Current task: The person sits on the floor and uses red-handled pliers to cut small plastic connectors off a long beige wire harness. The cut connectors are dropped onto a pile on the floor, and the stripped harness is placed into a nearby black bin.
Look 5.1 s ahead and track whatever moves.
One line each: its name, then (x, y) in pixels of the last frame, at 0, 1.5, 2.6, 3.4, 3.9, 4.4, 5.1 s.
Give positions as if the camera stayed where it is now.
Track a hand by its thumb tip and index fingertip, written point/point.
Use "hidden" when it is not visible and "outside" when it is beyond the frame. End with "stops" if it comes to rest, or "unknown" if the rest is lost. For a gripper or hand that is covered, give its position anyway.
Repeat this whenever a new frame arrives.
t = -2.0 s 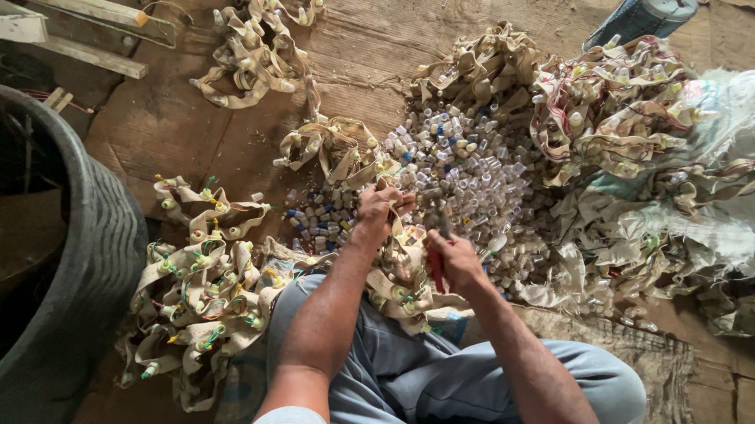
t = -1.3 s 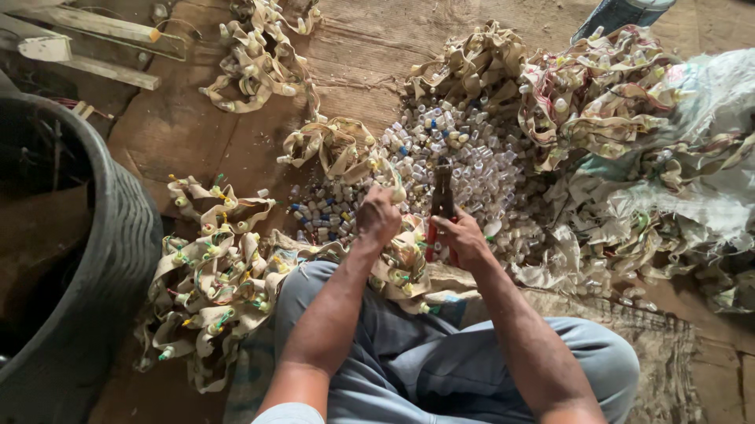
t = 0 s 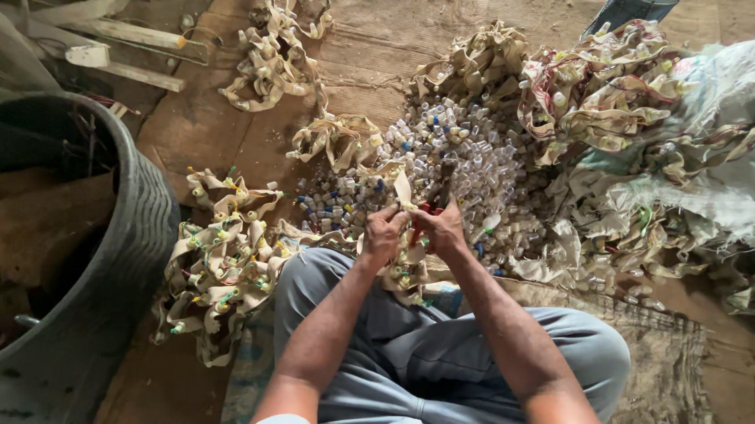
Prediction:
red-handled pliers: (436, 205) (439, 204) (426, 224) (427, 228) (429, 230) (440, 224) (451, 221)
long beige wire harness: (405, 206) (396, 207) (393, 194) (397, 196) stops
left hand: (406, 212)/(412, 211) (410, 209)/(413, 209) (400, 192)/(399, 202) (403, 198)/(400, 209) (404, 199)/(400, 205) stops
right hand: (413, 211)/(429, 201) (422, 201)/(431, 198) (431, 244)/(429, 225) (430, 244)/(430, 222) (427, 244)/(429, 218) (430, 233)/(430, 244) (444, 226)/(447, 235)

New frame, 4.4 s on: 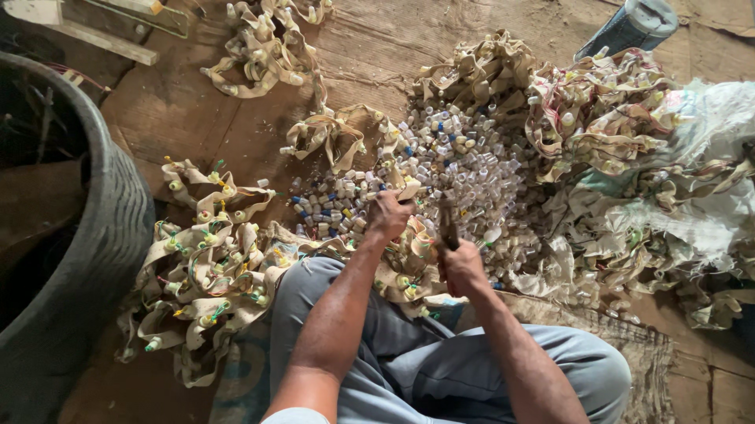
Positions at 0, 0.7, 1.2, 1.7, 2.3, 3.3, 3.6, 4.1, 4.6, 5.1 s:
red-handled pliers: (448, 233) (460, 231) (461, 216) (450, 217) (469, 210) (447, 228) (453, 214) (426, 229) (423, 229) (422, 225)
long beige wire harness: (407, 197) (407, 199) (415, 209) (419, 211) (411, 209) (395, 197) (392, 196) (382, 190) stops
left hand: (411, 203)/(409, 207) (414, 203)/(408, 204) (413, 218)/(411, 226) (426, 213)/(427, 225) (421, 216)/(417, 218) (407, 199)/(398, 213) (404, 194)/(399, 200) (395, 194)/(392, 189) (398, 188)/(389, 196) (398, 190)/(393, 190)
right hand: (437, 241)/(436, 253) (454, 236)/(454, 244) (442, 217)/(453, 209) (434, 219)/(439, 211) (447, 213)/(454, 206) (442, 224)/(443, 229) (444, 228)/(446, 218) (428, 259)/(429, 237) (430, 260)/(429, 236) (421, 248)/(431, 237)

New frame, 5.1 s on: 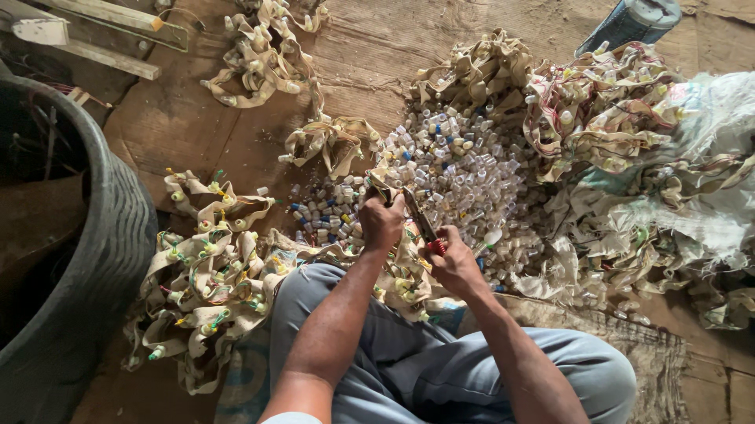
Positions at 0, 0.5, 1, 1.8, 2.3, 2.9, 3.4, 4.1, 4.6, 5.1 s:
red-handled pliers: (426, 230) (458, 216) (460, 206) (453, 204) (458, 204) (448, 219) (443, 222) (421, 245) stops
long beige wire harness: (388, 196) (402, 206) (421, 220) (422, 221) (416, 219) (391, 204) stops
left hand: (402, 195)/(396, 196) (403, 213)/(413, 208) (422, 231)/(428, 240) (429, 218)/(427, 221) (432, 219)/(429, 214) (402, 197)/(399, 201) (397, 193)/(396, 193) (396, 196)/(387, 196) (386, 234)/(392, 214) (384, 217)/(393, 209)
right hand: (425, 253)/(436, 242) (447, 225)/(447, 229) (453, 222)/(451, 208) (434, 222)/(442, 203) (442, 222)/(452, 206) (440, 232)/(447, 226) (440, 251)/(439, 229) (436, 270)/(437, 257) (433, 274)/(437, 261) (423, 261)/(433, 253)

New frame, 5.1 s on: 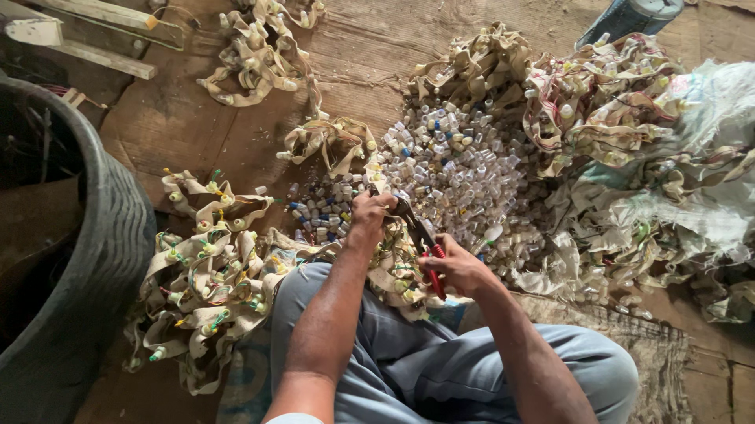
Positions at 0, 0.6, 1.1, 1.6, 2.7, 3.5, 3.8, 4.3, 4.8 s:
red-handled pliers: (422, 241) (434, 230) (447, 221) (463, 209) (459, 209) (434, 234) stops
long beige wire harness: (385, 200) (389, 199) (398, 198) (432, 219) (404, 207) (392, 193) stops
left hand: (381, 212)/(390, 204) (394, 191)/(394, 186) (396, 202)/(401, 209) (433, 236)/(438, 222) (419, 210)/(414, 207) (406, 189)/(399, 186) (403, 187)/(395, 183) (403, 193)/(397, 190) (400, 193)/(394, 194)
right hand: (421, 257)/(431, 248) (423, 235)/(426, 249) (441, 230)/(438, 233) (445, 210)/(448, 210) (447, 212)/(451, 208) (439, 262)/(440, 249) (435, 260)/(435, 247) (432, 262)/(437, 246) (431, 260)/(438, 255)

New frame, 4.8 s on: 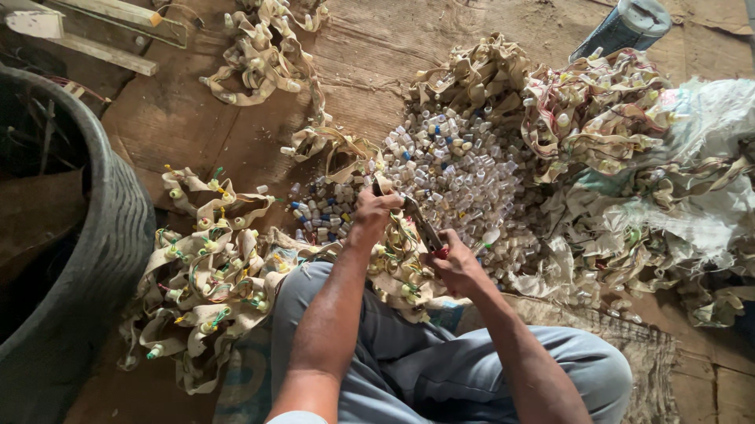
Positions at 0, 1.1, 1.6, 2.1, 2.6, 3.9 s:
red-handled pliers: (429, 237) (466, 218) (464, 210) (463, 204) (459, 220) (421, 234)
long beige wire harness: (388, 198) (407, 200) (429, 220) (412, 211) (399, 206) (377, 194)
left hand: (400, 196)/(394, 197) (412, 216)/(417, 213) (433, 238)/(432, 224) (415, 223)/(418, 225) (414, 206)/(407, 204) (393, 187)/(385, 186)
right hand: (430, 263)/(436, 257) (460, 223)/(452, 219) (444, 218)/(453, 206) (445, 220)/(459, 197) (444, 221)/(450, 221) (430, 258)/(427, 247)

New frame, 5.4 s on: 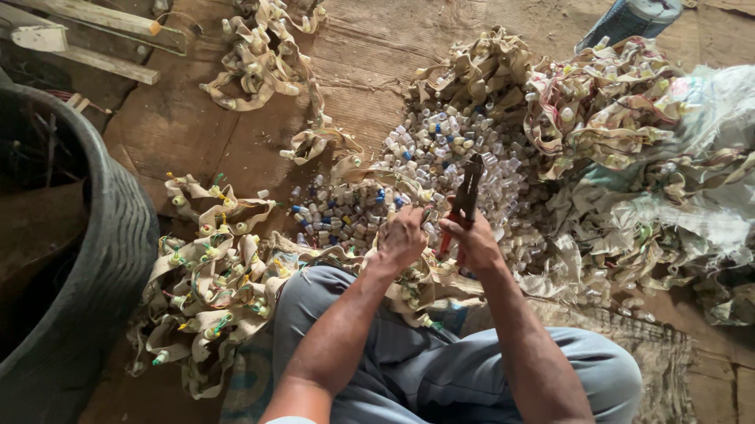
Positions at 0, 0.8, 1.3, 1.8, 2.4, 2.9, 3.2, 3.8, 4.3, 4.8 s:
red-handled pliers: (462, 206) (454, 209) (457, 209) (448, 230) (447, 228) (429, 233) (429, 231) (430, 237) (435, 237) (440, 250)
long beige wire harness: (415, 205) (409, 206) (410, 209) (387, 196) (381, 193) (378, 191) (379, 191) (388, 190) (392, 191) (404, 197)
left hand: (416, 218)/(422, 210) (421, 212)/(409, 211) (424, 216)/(417, 212) (405, 200)/(396, 201) (398, 193)/(390, 193) (399, 191)/(386, 192) (400, 191)/(389, 189) (397, 200)/(390, 197) (400, 202)/(395, 199) (403, 207)/(407, 203)
right hand: (444, 224)/(452, 205) (433, 216)/(439, 205) (440, 213)/(442, 206) (441, 230)/(436, 234) (440, 242)/(433, 239) (435, 252)/(444, 256) (443, 257)/(442, 253) (443, 263)/(446, 261) (446, 264)/(451, 263) (449, 275)/(451, 273)

